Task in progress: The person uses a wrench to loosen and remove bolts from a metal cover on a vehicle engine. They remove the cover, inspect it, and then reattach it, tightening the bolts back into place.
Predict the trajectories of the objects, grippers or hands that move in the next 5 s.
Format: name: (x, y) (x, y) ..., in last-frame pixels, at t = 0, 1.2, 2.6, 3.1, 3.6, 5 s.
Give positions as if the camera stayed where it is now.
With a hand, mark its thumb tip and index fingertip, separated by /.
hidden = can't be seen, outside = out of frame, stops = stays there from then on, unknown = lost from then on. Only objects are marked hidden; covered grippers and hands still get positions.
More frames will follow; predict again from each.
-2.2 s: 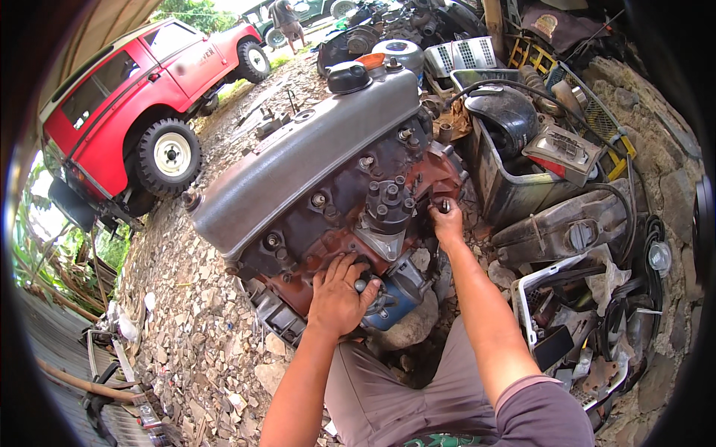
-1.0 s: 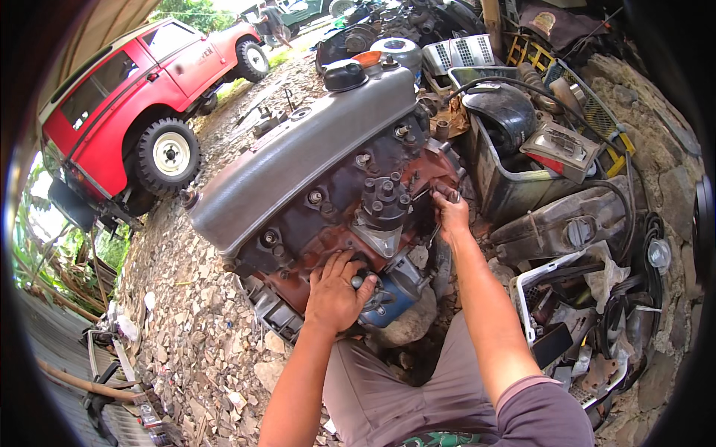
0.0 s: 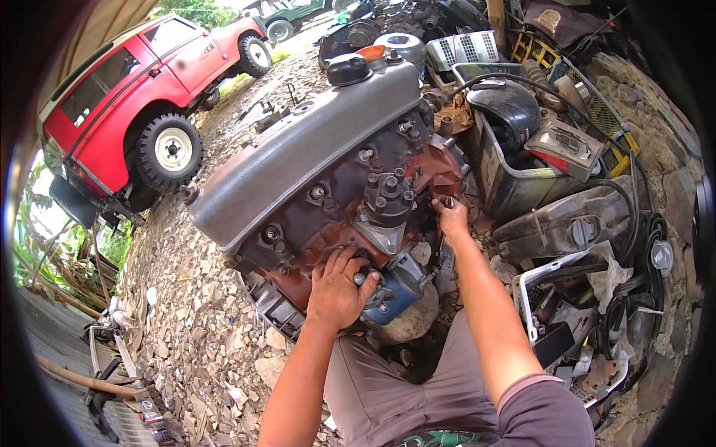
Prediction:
metal socket wrench: (446, 202) (452, 190) stops
right hand: (433, 200)/(433, 199) (439, 186)/(441, 188) (439, 176)/(437, 185) (435, 179)/(432, 193) (436, 183)/(439, 192) (441, 181)/(439, 188)

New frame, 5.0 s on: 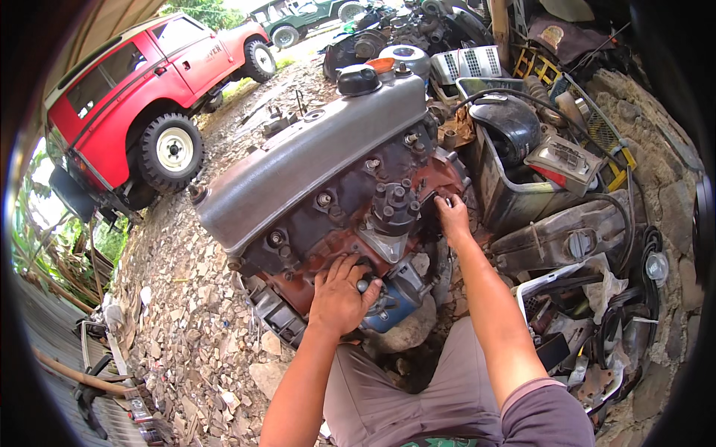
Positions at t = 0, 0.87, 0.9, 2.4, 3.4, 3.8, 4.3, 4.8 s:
metal socket wrench: (447, 200) (440, 199) (441, 199) (419, 237) (415, 233) (417, 233) stops
right hand: (441, 193)/(439, 199) (434, 195)/(433, 201) (435, 195)/(433, 201) (410, 236)/(417, 232) (407, 231)/(411, 235) (409, 232)/(414, 235) (411, 231)/(414, 240) (411, 233)/(416, 232)

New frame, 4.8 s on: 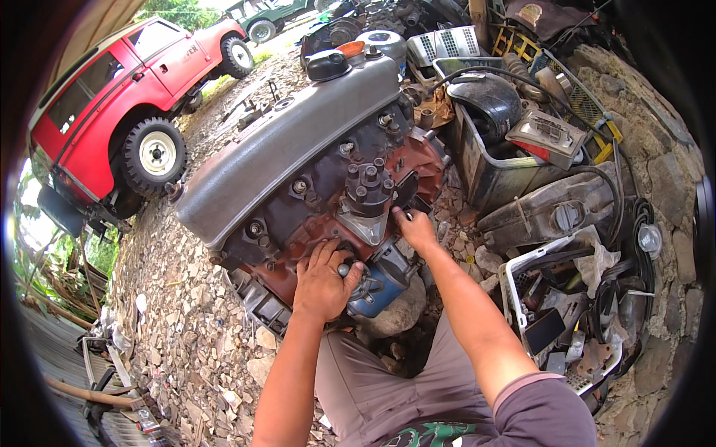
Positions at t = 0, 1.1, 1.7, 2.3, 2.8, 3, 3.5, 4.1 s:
metal socket wrench: (406, 215) (399, 219) (400, 219) (402, 215) (395, 184) (398, 183) (429, 197) (419, 193)
right hand: (394, 215)/(400, 213) (394, 213)/(397, 214) (393, 214)/(398, 212) (393, 212)/(399, 212) (388, 188)/(394, 177) (388, 181)/(394, 176) (421, 199)/(429, 196) (414, 192)/(422, 190)

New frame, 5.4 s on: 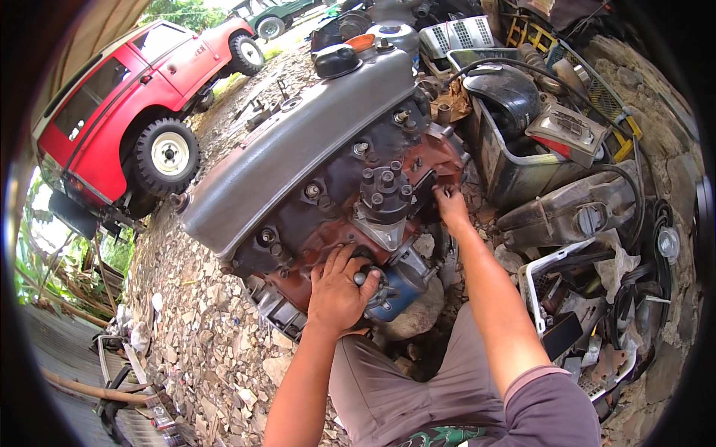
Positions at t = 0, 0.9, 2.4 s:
metal socket wrench: (446, 191) (455, 191) (433, 155)
right hand: (436, 184)/(435, 190) (443, 181)/(441, 191) (425, 160)/(431, 150)

